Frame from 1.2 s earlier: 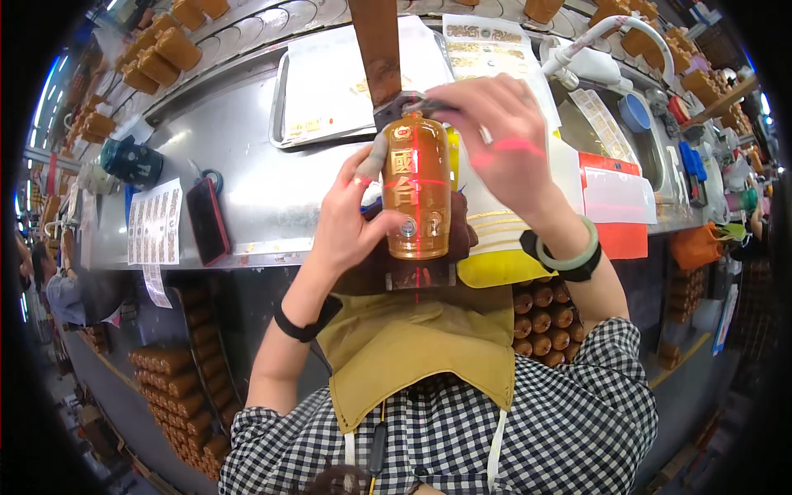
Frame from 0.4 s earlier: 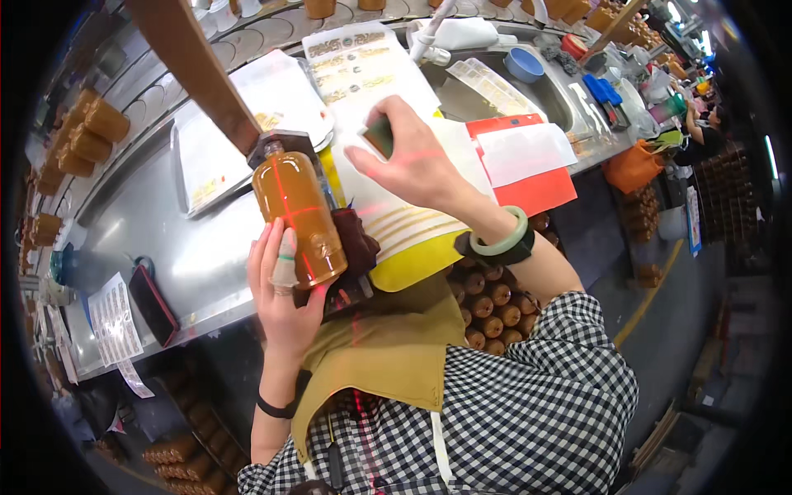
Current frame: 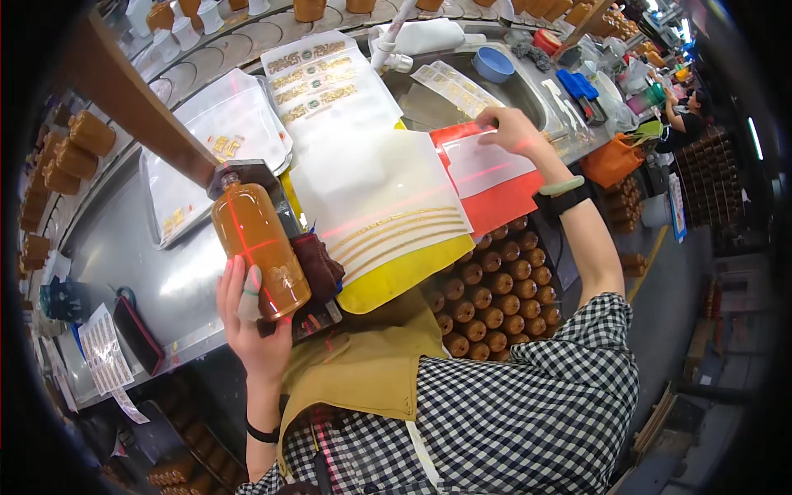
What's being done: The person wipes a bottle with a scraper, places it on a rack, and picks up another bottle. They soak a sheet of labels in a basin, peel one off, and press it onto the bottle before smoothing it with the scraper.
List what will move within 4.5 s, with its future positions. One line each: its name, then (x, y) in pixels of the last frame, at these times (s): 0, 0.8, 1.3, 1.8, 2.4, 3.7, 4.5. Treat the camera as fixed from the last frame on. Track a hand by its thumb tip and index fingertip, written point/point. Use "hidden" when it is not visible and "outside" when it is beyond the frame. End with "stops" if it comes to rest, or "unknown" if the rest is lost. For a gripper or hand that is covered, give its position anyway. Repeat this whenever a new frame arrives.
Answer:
amber ceramic bottle: (259, 247) (260, 245) (261, 245) (257, 247) (255, 251) (257, 248) (251, 266)
white backing paper: (486, 161) (476, 162) (583, 210) hidden hidden hidden hidden
sheet of gold labels: (457, 89) (457, 89) (457, 89) (457, 89) (468, 95) (478, 150) (478, 150)
left hand: (276, 304)/(255, 266) (274, 300)/(252, 261) (274, 295)/(250, 261) (273, 301)/(248, 266) (268, 307)/(247, 270) (269, 309)/(249, 270) (302, 320)/(246, 295)
right hand: (479, 138)/(480, 123) (477, 130)/(477, 126) (602, 233)/(604, 231) (514, 199)/(514, 192) (518, 122)/(519, 122) (518, 109)/(520, 107) (508, 139)/(515, 137)

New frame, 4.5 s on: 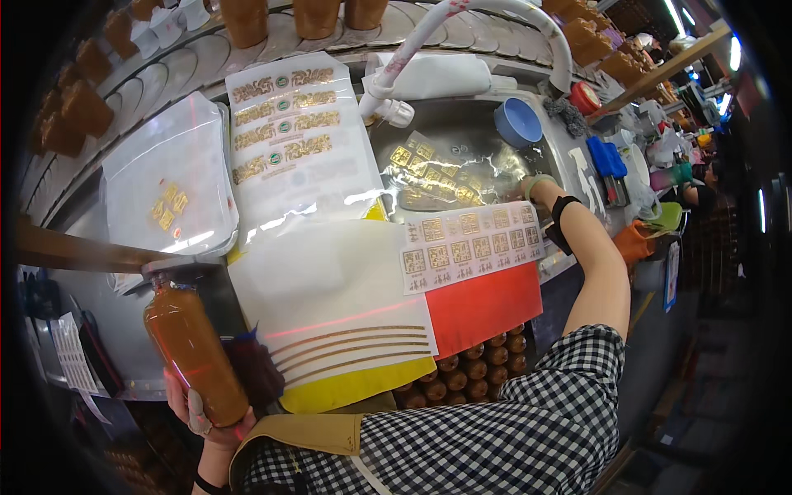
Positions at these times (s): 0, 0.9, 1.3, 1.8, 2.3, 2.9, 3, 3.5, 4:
bunch of gold label sheets: (437, 177) (421, 180) (410, 172) (399, 177) (412, 177) (599, 344) (590, 445) (481, 453) (492, 450)
left hand: (246, 408)/(188, 392) (248, 413)/(189, 399) (250, 411)/(190, 399) (249, 408)/(191, 397) (246, 403)/(195, 382) (242, 390)/(195, 380) stops
right hand: (512, 202)/(521, 199) (475, 192)/(486, 185) (456, 193)/(459, 184) (449, 198)/(448, 191) (457, 157)/(455, 151) (572, 161)/(556, 144) (584, 178)/(568, 162) (505, 213)/(485, 194) (522, 264)/(530, 214)

